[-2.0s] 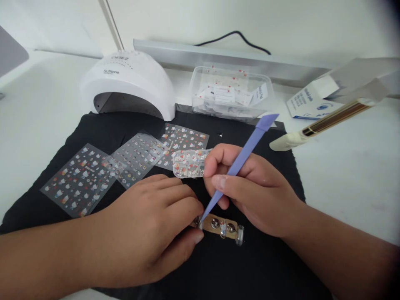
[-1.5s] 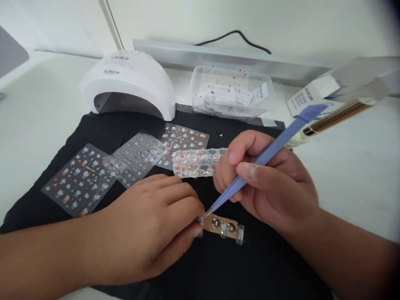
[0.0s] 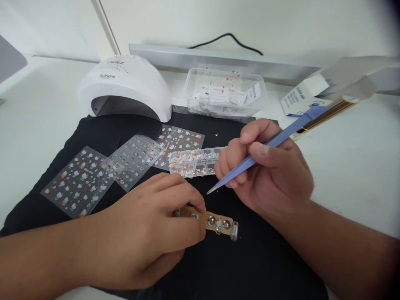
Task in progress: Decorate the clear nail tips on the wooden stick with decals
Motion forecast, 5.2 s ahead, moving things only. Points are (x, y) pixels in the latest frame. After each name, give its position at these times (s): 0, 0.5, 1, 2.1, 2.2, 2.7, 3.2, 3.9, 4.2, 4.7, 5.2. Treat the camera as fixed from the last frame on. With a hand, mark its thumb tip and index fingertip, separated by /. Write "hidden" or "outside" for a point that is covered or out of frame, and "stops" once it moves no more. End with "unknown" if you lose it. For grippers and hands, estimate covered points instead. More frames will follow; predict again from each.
purple tweezers: (267, 148) (269, 146) (270, 146) outside (273, 295) (258, 279) (262, 283) hidden hidden hidden (347, 270)
white and orange cartoon decal sheet: (81, 182) (81, 182) (81, 182) (81, 182) (81, 182) (81, 182) (81, 182) (81, 182) (81, 182) (81, 182) (91, 184)
left hand: (180, 229)/(199, 243) (183, 229)/(200, 243) (182, 225)/(210, 229) (177, 234)/(190, 248) (176, 233)/(192, 245) (174, 230)/(188, 244) (170, 233)/(197, 247) (146, 214)/(170, 205) (156, 225)/(177, 204) (156, 226)/(178, 182) (127, 148)/(124, 131)
right hand: (252, 137)/(254, 144) (253, 136)/(257, 139) (257, 134)/(258, 140) outside/(257, 291) outside/(240, 276) outside/(230, 268) (225, 295)/(227, 265) unknown

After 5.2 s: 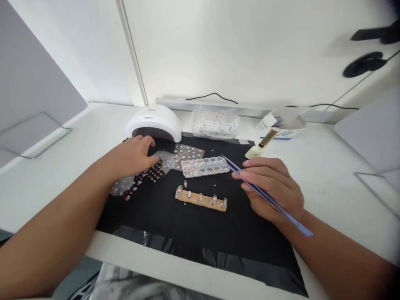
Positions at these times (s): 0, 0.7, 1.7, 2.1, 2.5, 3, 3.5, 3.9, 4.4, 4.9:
purple tweezers: (266, 196) (265, 192) (259, 185) (261, 191) (263, 195) (266, 197) (322, 206) hidden (307, 233) (305, 228)
white and orange cartoon decal sheet: (136, 178) (146, 178) (125, 183) (134, 178) (136, 175) (127, 175) (150, 164) (207, 170) (209, 190) (211, 195)
left hand: (158, 156)/(154, 147) (170, 171)/(161, 144) (130, 161)/(126, 147) (138, 183)/(130, 153) (139, 182)/(131, 151) (130, 173)/(123, 145) (136, 157)/(112, 114) (191, 165)/(181, 145) (195, 184)/(192, 161) (197, 191)/(197, 165)
right hand: (240, 179)/(235, 176) (238, 176)/(233, 173) (239, 172)/(232, 167) (238, 175)/(232, 171) (239, 178)/(233, 174) (239, 179)/(232, 176) (276, 185)/(274, 178) (351, 238)/(336, 222) (284, 224)/(259, 207) (285, 222)/(259, 205)

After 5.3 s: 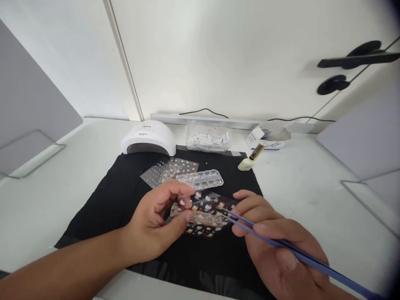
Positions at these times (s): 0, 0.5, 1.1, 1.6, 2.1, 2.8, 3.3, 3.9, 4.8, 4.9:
purple tweezers: (292, 252) (290, 255) (283, 258) (279, 252) (272, 248) (263, 244) (264, 244) (267, 245) (280, 215) (278, 213)
white and orange cartoon decal sheet: (206, 214) (207, 232) (211, 237) (215, 245) (215, 248) (215, 250) (218, 250) (216, 250) (176, 180) (172, 174)
left hand: (190, 212)/(197, 193) (199, 230)/(207, 214) (201, 229)/(208, 215) (204, 234)/(213, 224) (203, 231)/(213, 216) (202, 233)/(212, 223) (200, 238)/(211, 229) (201, 236)/(210, 227) (170, 165)/(167, 160) (164, 159)/(162, 155)
right hand: (279, 253)/(256, 235) (282, 265)/(253, 246) (276, 267)/(246, 247) (269, 260)/(256, 247) (271, 263)/(257, 247) (255, 247)/(243, 250) (259, 248)/(248, 254) (263, 247)/(250, 243) (270, 208)/(264, 213) (267, 206)/(263, 209)

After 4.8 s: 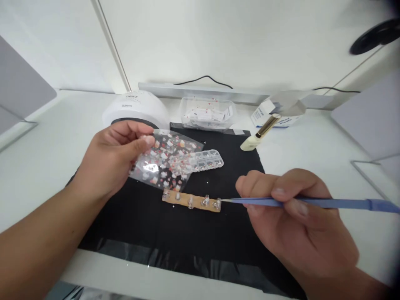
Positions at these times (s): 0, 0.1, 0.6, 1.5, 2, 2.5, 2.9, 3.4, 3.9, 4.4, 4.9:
purple tweezers: (309, 203) (302, 200) (281, 188) (255, 183) (242, 181) stops
white and orange cartoon decal sheet: (166, 161) (162, 154) stops
tiny white decal: (219, 201) (217, 199) (211, 194) (199, 200) (195, 202) stops
left hand: (157, 142)/(153, 136) (151, 136)/(149, 132) (155, 143)/(156, 132) (188, 210)/(191, 199) (187, 206)/(190, 202) stops
right hand: (291, 194)/(284, 201) (284, 190)/(280, 194) (258, 182)/(265, 180) (231, 187)/(236, 186) (225, 185)/(229, 186) (223, 184)/(227, 185) stops

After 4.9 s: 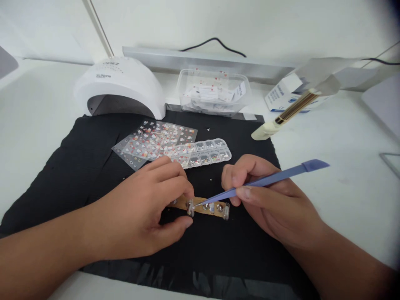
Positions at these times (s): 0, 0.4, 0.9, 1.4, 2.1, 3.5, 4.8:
purple tweezers: (264, 182) (264, 182) (264, 183) (265, 182) (267, 178) (273, 172) (274, 172)
left hand: (184, 212)/(189, 209) (184, 212)/(189, 209) (184, 211)/(189, 209) (185, 218)/(196, 217) (189, 212)/(191, 215) (186, 209)/(199, 208) (177, 202)/(188, 194)
right hand: (232, 188)/(238, 190) (234, 187)/(240, 190) (232, 187)/(238, 189) (233, 188)/(239, 189) (237, 184)/(243, 183) (258, 172)/(262, 171) (257, 170)/(262, 171)

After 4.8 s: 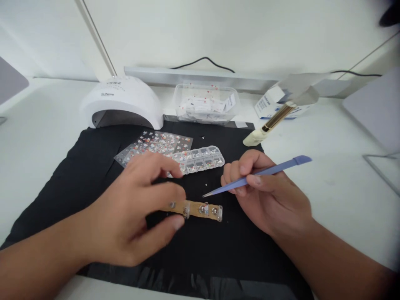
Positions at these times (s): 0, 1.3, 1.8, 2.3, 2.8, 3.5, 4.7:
purple tweezers: (258, 176) (263, 169) stops
loose clear nail tip: hidden (167, 188) (167, 186) (167, 186) (167, 186) (172, 205) (172, 207)
left hand: (174, 205)/(184, 198) (155, 160)/(158, 152) (167, 187)/(165, 183) (169, 190)/(168, 183) (168, 187)/(164, 185) (176, 209)/(170, 208) (174, 210)/(170, 210)
right hand: (244, 175)/(247, 175) (241, 165)/(243, 168) stops

